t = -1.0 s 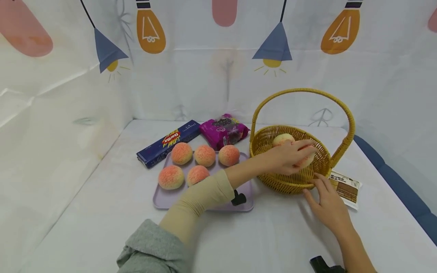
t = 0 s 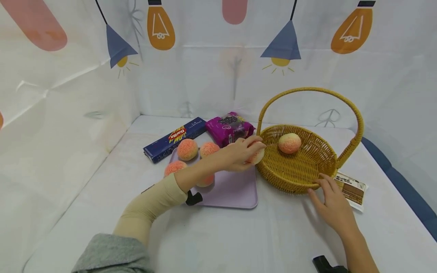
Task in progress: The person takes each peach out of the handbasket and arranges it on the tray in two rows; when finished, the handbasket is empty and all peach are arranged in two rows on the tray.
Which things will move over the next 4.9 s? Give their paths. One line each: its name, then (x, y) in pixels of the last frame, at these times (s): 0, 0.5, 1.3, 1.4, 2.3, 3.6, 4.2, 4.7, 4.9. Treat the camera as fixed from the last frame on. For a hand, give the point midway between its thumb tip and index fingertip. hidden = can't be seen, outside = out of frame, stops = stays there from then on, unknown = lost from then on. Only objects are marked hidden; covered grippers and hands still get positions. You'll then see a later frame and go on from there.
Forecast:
pink and yellow peach: (254, 153) (238, 163) (225, 169) (223, 171) (219, 176) stops
left hand: (261, 156) (247, 165) (233, 173) (231, 173) (226, 178) (249, 157) (268, 152) (285, 148) (287, 146)

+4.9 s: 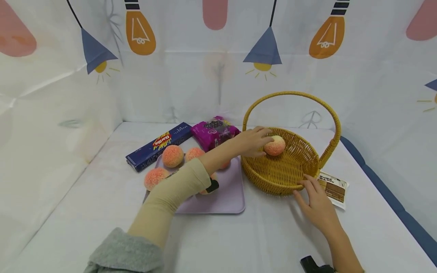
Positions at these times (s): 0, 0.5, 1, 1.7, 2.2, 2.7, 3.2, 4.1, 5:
pink and yellow peach: (274, 146) (274, 146) (275, 146) (276, 144) (275, 143) (276, 144) (275, 142) (266, 143) (243, 152)
left hand: (272, 148) (277, 147) (278, 148) (279, 151) (279, 144) (280, 148) (282, 146) (273, 149) (249, 159)

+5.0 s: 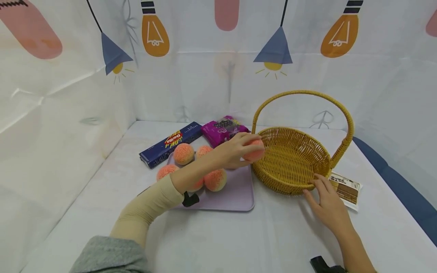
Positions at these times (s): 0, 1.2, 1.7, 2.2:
pink and yellow peach: (253, 150) (238, 171) (239, 175) (239, 179)
left hand: (259, 157) (245, 179) (246, 183) (247, 184)

